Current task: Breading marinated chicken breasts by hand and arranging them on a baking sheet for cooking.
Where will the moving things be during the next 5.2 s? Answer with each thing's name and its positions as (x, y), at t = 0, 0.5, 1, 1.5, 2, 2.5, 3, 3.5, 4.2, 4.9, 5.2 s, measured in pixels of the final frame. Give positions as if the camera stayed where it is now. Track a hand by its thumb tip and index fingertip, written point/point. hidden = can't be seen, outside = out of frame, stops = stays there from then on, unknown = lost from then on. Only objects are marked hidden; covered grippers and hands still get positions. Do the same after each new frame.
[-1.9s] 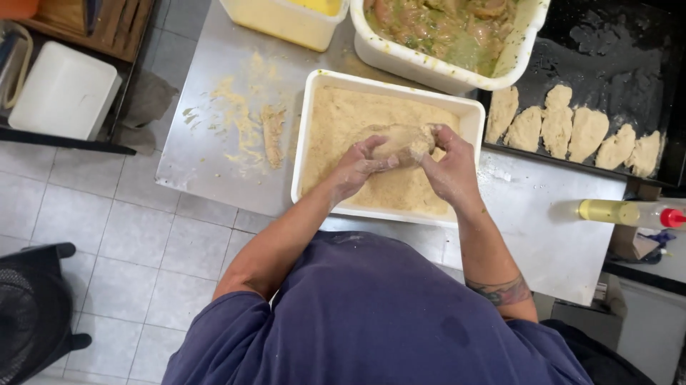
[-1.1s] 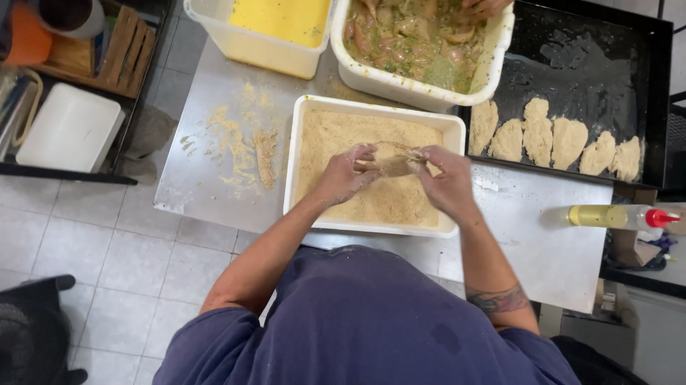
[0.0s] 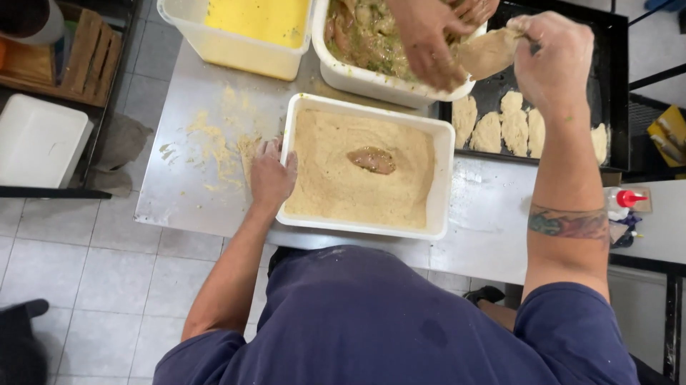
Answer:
oval chicken fillet: (371, 160) (371, 160) (376, 161) hidden hidden hidden hidden hidden (374, 160) (393, 162) (398, 157)
left hand: (291, 151)/(279, 140) (336, 189)/(328, 162) (370, 179)/(359, 150) (311, 155)/(299, 130) (310, 153)/(293, 130) (315, 155)/(296, 129) (317, 158)/(294, 129) (318, 157)/(296, 127) (317, 154)/(300, 128) (395, 175)/(393, 152) (372, 160)/(364, 139)
right hand: (524, 29)/(509, 22) (448, 126)/(443, 124) (389, 172)/(397, 159) (346, 132)/(354, 103) (331, 145)/(339, 118) (353, 153)/(369, 125) (335, 147)/(346, 112) (340, 148)/(350, 121) (378, 173)/(395, 163) (401, 167)/(407, 129) (404, 159)/(414, 131)

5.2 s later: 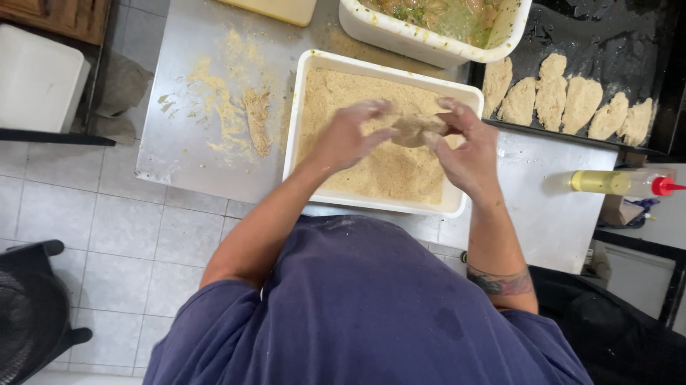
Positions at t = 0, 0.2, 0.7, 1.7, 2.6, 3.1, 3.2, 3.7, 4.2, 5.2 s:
breaded chicken fillet: hidden hidden (376, 145) (376, 145) (376, 145) (376, 145) (378, 148) (390, 159) hidden hidden
oval chicken fillet: (416, 130) (465, 115) (513, 86) (482, 37) hidden hidden hidden hidden hidden hidden
left hand: (386, 132)/(380, 108) (310, 117)/(292, 120) (310, 110)/(300, 118) (337, 136)/(338, 121) (376, 132)/(353, 114) (363, 107)/(350, 111) (362, 105)/(346, 110) (398, 147)/(380, 127) (384, 163)/(391, 137) (309, 126)/(313, 104)
right hand: (424, 134)/(438, 103) (471, 120)/(489, 89) (531, 79)/(565, 50) (498, 20)/outside (421, 145)/(427, 132) (432, 120)/(426, 116) (404, 123)/(404, 103) (453, 129)/(449, 116) (433, 150)/(436, 131) (314, 126)/(304, 93)

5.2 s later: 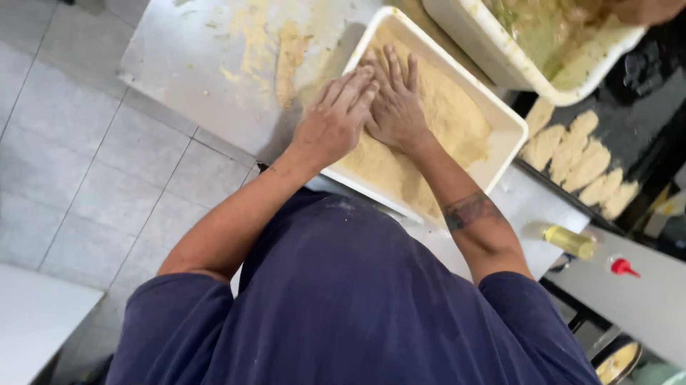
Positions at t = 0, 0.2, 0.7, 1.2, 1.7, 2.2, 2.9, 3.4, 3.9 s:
white breadcrumb tub: (416, 120) (416, 120) (416, 120) (416, 120) (416, 120) (416, 120) (421, 143) (424, 140) (430, 134)
breaded chicken fillet: hidden hidden hidden (412, 138) (454, 149) (471, 160) (567, 167) hidden hidden
left hand: (360, 103)/(375, 80) (369, 105)/(374, 81) (383, 121)/(384, 81) (388, 122)/(387, 87) (442, 166)/(468, 125) (410, 129)/(427, 79) (373, 89)/(346, 85) (380, 80)/(356, 71) (373, 96)/(378, 68)
right hand: (358, 100)/(362, 57) (356, 86)/(371, 44) (390, 127)/(404, 88) (402, 147)/(426, 134) (461, 171)/(467, 151) (471, 169)/(482, 175) (583, 172)/(586, 183) unknown

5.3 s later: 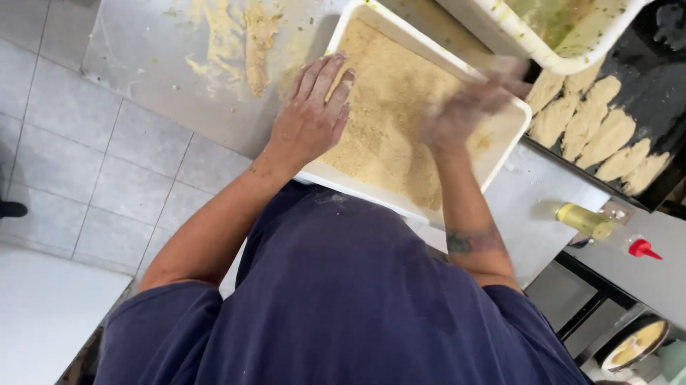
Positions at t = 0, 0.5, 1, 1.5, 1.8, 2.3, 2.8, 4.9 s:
white breadcrumb tub: (409, 113) (409, 113) (409, 113) (409, 113) (409, 113) (409, 113) (409, 113) (424, 112)
left hand: (345, 101)/(351, 73) (354, 120)/(353, 82) (366, 119)/(358, 80) (370, 121)/(363, 79) (369, 123)/(362, 81) (365, 115)/(362, 77) (402, 151)/(418, 111) (363, 81)/(361, 48)
right hand: (429, 98)/(491, 80) (407, 94)/(452, 57) (356, 89)/(380, 53) (415, 92)/(462, 65) (394, 85)/(424, 52) (425, 136)/(450, 124) (443, 158)/(445, 130) unknown

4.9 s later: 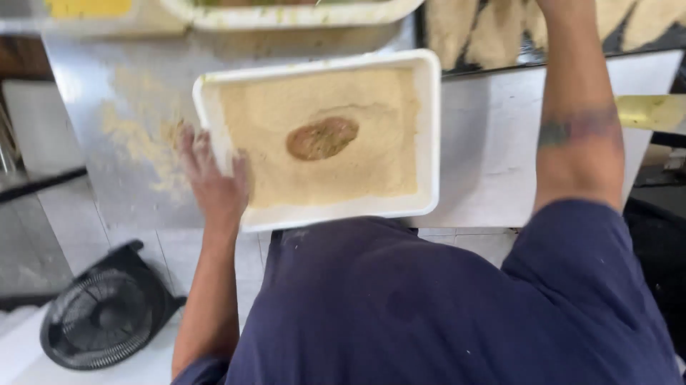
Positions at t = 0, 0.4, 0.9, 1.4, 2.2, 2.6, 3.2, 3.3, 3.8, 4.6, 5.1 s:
left hand: (237, 159)/(214, 142) (316, 220)/(299, 187) (259, 188)/(250, 167) (224, 181)/(212, 165) (241, 175)/(235, 156) (233, 177)/(227, 161) (223, 183)/(215, 167) (223, 179)/(216, 163) (228, 174)/(213, 153) (262, 179)/(257, 164) (311, 178)/(292, 177)

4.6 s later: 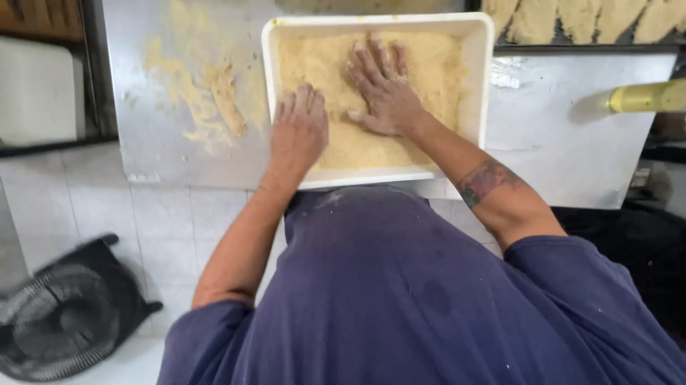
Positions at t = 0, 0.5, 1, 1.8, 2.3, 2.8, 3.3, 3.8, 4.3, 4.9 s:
wide chicken fillet: hidden (363, 104) (394, 110) (402, 100) outside hidden hidden hidden hidden hidden
small marinated chicken fillet: hidden hidden hidden hidden hidden (348, 74) (348, 74) (371, 95) (366, 112) hidden
left hand: (321, 110)/(317, 93) (359, 124)/(342, 120) (373, 110)/(367, 98) (356, 89)/(337, 51) (281, 94)/(281, 93) (284, 99)/(259, 76) (297, 103)/(293, 84) (365, 116)/(362, 92) (347, 61)/(324, 44) (284, 74)/(269, 48)
right hand: (346, 111)/(351, 57) (415, 113)/(442, 67) (429, 125)/(437, 86) (410, 93)/(412, 75) outside unknown

